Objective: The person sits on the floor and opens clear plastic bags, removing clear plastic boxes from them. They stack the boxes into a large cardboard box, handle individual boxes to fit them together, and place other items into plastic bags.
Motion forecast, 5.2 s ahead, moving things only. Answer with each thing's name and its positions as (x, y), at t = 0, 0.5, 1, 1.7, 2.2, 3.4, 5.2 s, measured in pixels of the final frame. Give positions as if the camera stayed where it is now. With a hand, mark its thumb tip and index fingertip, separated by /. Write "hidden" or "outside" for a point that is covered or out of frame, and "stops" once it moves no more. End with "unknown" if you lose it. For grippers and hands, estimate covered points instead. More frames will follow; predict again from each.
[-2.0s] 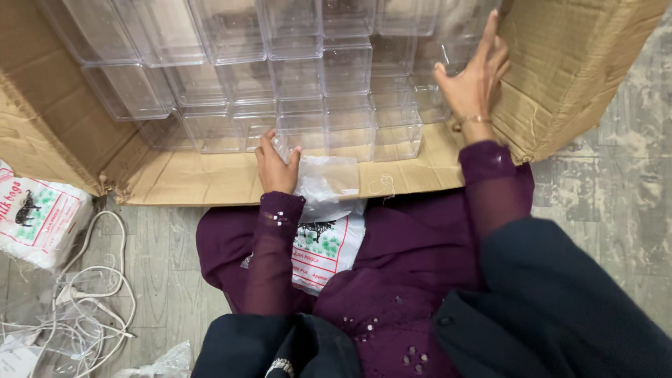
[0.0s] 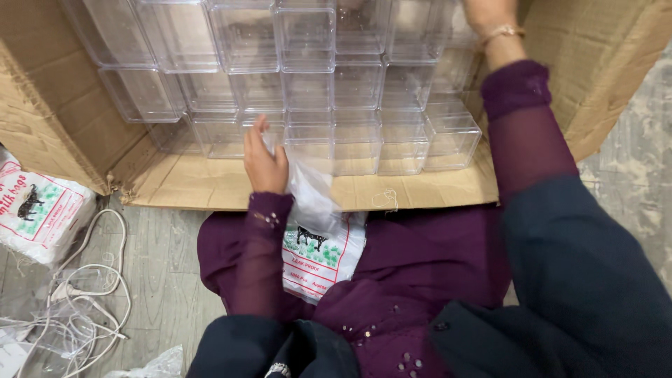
clear plastic box: (417, 31) (423, 37) (441, 96) (418, 166) (412, 164) stops
clear plastic bag: (311, 194) (312, 118) (271, 225) (317, 227) (308, 168) (312, 229) (300, 240)
left hand: (278, 146)/(265, 113) (297, 47)/(299, 8) (269, 169)/(263, 128) (305, 182)/(273, 142) (286, 109)/(283, 80) (307, 198)/(307, 157) (278, 191)/(277, 170)

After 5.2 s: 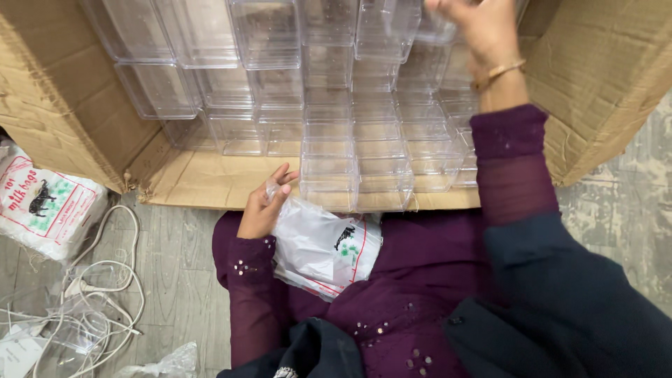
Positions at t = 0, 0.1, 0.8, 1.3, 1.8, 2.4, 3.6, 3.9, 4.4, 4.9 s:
clear plastic box: (433, 19) (402, 33) (381, 39) (481, 183) (507, 172) (511, 182) stops
clear plastic bag: (310, 236) (311, 235) (307, 232) (302, 228) (301, 219) (345, 241) (479, 186) (475, 197) (477, 239) (559, 238)
clear plastic bag: hidden hidden hidden hidden hidden hidden (406, 220) (413, 235) (417, 252) (417, 243)
left hand: (289, 187)/(286, 165) (289, 187)/(287, 166) (288, 185)/(289, 168) (285, 181)/(289, 172) (278, 174)/(282, 165) (344, 177)/(355, 172) (431, 142)/(429, 127) (434, 159)/(443, 146) (449, 172)/(454, 160) (441, 185)/(446, 183)
right hand: (427, 12)/outside (403, 40)/outside (382, 34)/outside (475, 208)/(494, 139) (498, 174)/(537, 135) (502, 166)/(502, 149) (512, 134)/(503, 123) (520, 167)/(517, 153) (493, 189)/(473, 181) (607, 236)/(594, 233)

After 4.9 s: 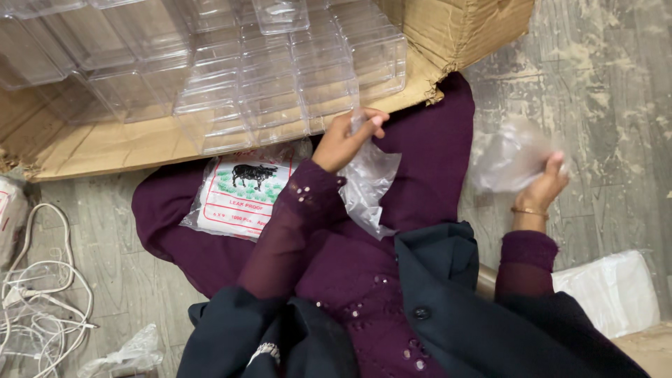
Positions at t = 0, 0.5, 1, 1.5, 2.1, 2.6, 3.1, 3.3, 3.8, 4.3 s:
clear plastic bag: (514, 158) (534, 33) hidden hidden hidden hidden hidden hidden hidden hidden
clear plastic bag: (368, 187) (359, 188) (360, 187) (355, 190) (349, 188) (343, 183) (347, 156) (347, 158) (371, 155) (371, 172)
left hand: (377, 122)/(384, 121) (360, 126)/(371, 125) (356, 130)/(367, 120) (347, 135)/(356, 129) (334, 128)/(343, 145) (327, 122)/(335, 136) (313, 117)/(306, 118) (304, 111)/(306, 85) (332, 117)/(338, 107) (352, 105)/(351, 102)
right hand: (557, 143)/(546, 145) (542, 82)/(531, 77) (369, 147)/(368, 132) (375, 134)/(373, 131) (370, 118)/(366, 115) (348, 130)/(348, 126) (396, 93)/(393, 87) (377, 95)/(353, 71) (400, 99)/(395, 95) (409, 110)/(372, 117)

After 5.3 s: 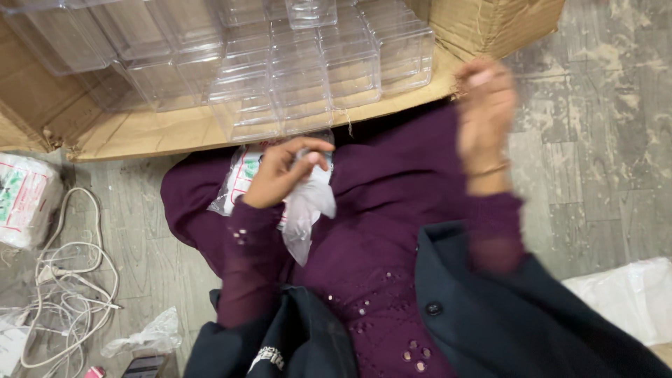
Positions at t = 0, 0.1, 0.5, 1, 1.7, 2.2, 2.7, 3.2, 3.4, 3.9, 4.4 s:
printed milk bags packet: (244, 178) (244, 178) (244, 178) (244, 178) (244, 178) (244, 178) (290, 178) (293, 176) (273, 183) (278, 221) (275, 226)
clear plastic bag: (307, 210) (315, 214) (323, 204) (320, 139) (361, 139) (349, 172) (550, 137) hidden hidden hidden hidden
left hand: (317, 156)/(329, 149) (324, 149)/(341, 144) (311, 150)/(317, 160) (263, 113)/(259, 104) (301, 114)/(305, 102) (325, 94)/(325, 99) (244, 153)/(233, 147) (256, 148)/(243, 152) (232, 173)/(220, 170) (248, 210)/(246, 191) (253, 212)/(251, 195)
right hand: (473, 82)/(478, 74) (372, 140)/(364, 109) (339, 150)/(337, 152) (330, 90)/(316, 82) (371, 95)/(369, 90) (359, 131)/(342, 141) (611, 135)/(588, 131) (566, 57)/(556, 46) (526, 79)/(515, 77) (333, 154)/(322, 151) (319, 182)/(320, 175)

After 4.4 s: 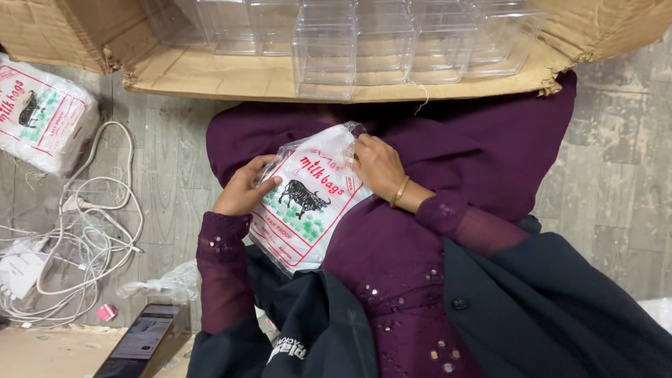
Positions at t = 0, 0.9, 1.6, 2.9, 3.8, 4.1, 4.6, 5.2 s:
printed milk bags packet: (308, 197) (278, 179) stops
clear plastic bag: hidden (350, 142) (349, 123) (341, 117) (361, 96) (413, 114) (423, 154) (583, 183)
left hand: (280, 180)/(279, 162) (335, 146)/(337, 120) (338, 101)/(329, 97) (322, 84)/(333, 86) (318, 58)/(316, 57) (379, 73)/(382, 78) (430, 84)/(429, 89) (429, 139)/(436, 138)
right hand: (351, 161)/(353, 154) (359, 132)/(362, 124) (374, 102)/(378, 95) (365, 87)/(356, 81) (399, 58)/(384, 39) (446, 81)/(441, 75) (457, 106)/(427, 111) (624, 150)/(612, 164)

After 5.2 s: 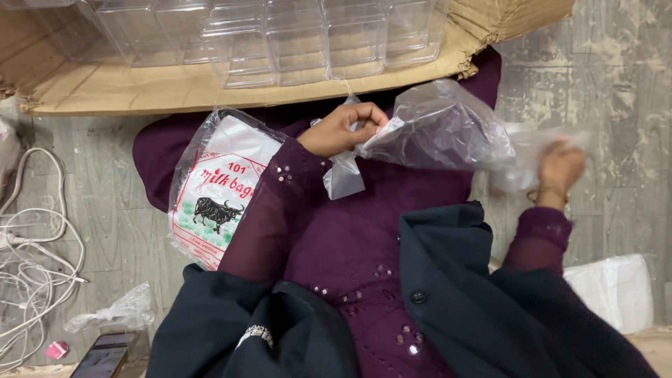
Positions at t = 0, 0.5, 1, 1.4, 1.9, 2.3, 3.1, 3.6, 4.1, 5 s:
clear plastic bag: (441, 128) (422, 110) (386, 130) (371, 131) (371, 117) (374, 162) (367, 130) (356, 112) (361, 82) (404, 166)
left hand: (378, 132)/(385, 130) (366, 130)/(379, 127) (348, 148)/(360, 139) (356, 80)/(361, 70) (347, 81)/(378, 82) (347, 90)/(361, 80) (348, 77)/(358, 91) (325, 63)/(326, 76) (323, 50)/(331, 24) (399, 74)/(393, 73)
right hand: (567, 122)/(560, 136) (573, 46)/(542, 32) (405, 91)/(402, 69) (394, 92)/(391, 67) (326, 187)/(318, 185) (380, 100)/(387, 65) (391, 82)/(386, 81) (440, 71)/(424, 95) (402, 57)/(386, 24) (429, 117)/(406, 123)

